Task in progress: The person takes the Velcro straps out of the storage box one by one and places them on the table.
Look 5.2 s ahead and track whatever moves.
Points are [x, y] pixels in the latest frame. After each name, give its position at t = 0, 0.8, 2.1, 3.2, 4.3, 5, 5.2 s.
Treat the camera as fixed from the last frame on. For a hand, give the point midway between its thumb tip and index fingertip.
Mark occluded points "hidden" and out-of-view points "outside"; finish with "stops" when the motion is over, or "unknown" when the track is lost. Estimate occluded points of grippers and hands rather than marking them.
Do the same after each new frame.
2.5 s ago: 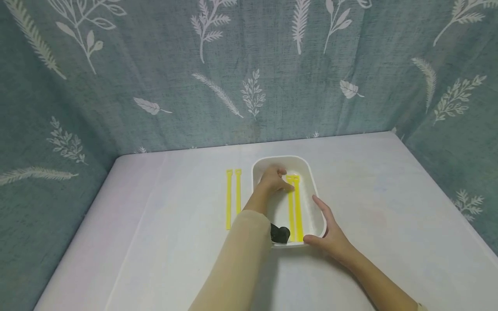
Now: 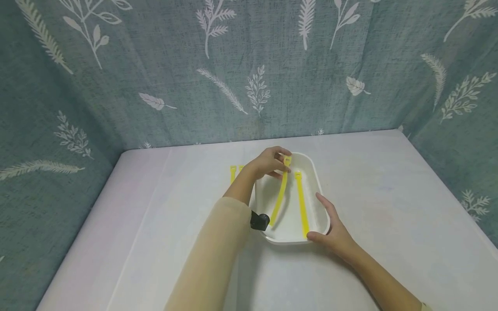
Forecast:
yellow Velcro strap: [281, 194] [271, 177] [232, 178] [225, 196] stops
left hand: [284, 163] [269, 147] [230, 141] [221, 167] [222, 170] [219, 167] [217, 163]

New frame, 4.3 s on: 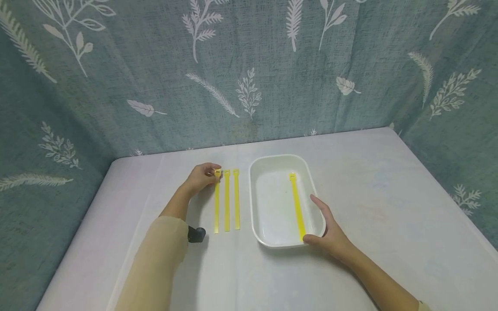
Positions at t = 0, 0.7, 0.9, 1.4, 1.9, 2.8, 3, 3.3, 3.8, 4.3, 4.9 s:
left hand: [215, 174] [212, 171] [210, 167] [221, 155] [248, 150] [287, 169] [285, 174] [286, 179] stops

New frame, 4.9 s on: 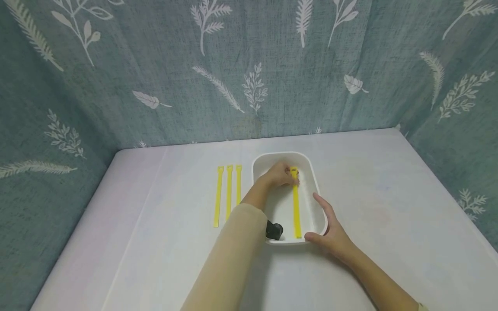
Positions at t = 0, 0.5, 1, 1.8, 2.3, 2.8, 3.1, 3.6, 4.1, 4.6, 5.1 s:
yellow Velcro strap: [296, 203] [299, 202] [298, 198] [284, 175] [272, 166] [250, 157] [236, 157] [215, 172] [196, 186] [200, 194] [204, 194]
left hand: [290, 179] [291, 177] [289, 170] [274, 143] [260, 133] [238, 126] [220, 127] [203, 141] [185, 154] [194, 165] [202, 165]

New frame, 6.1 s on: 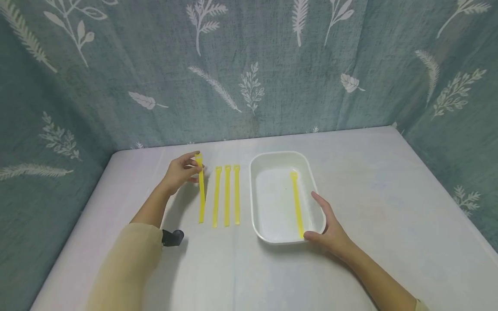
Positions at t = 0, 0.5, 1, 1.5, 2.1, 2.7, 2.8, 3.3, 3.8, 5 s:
yellow Velcro strap: [202, 188] [195, 186] [201, 200] [208, 198] [209, 198] [206, 199] stops
left hand: [195, 161] [185, 151] [192, 165] [198, 165] [203, 166] [203, 167] [203, 166] [202, 167] [204, 168] [207, 161]

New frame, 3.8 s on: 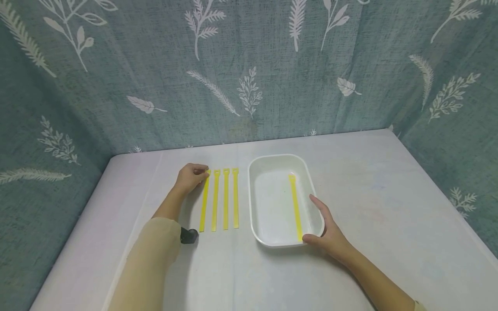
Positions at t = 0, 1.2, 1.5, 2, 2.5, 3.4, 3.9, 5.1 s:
left hand: [202, 171] [206, 164] [209, 157] [220, 149] [237, 144] [269, 153] [289, 169] [287, 183]

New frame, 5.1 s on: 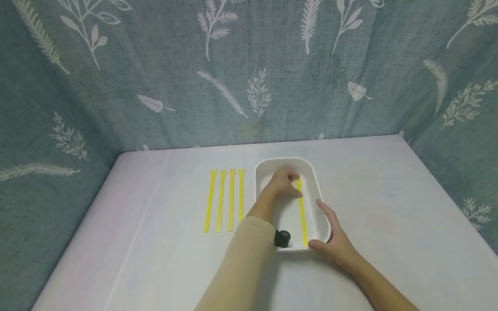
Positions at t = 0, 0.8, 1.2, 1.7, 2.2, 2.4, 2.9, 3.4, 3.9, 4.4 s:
yellow Velcro strap: [303, 213] [302, 212] [302, 214] [302, 212] [303, 209] [304, 208] [304, 199] [303, 193] [298, 183] [287, 174]
left hand: [294, 186] [292, 186] [292, 188] [290, 190] [292, 191] [293, 189] [291, 175] [293, 164] [286, 151] [279, 142]

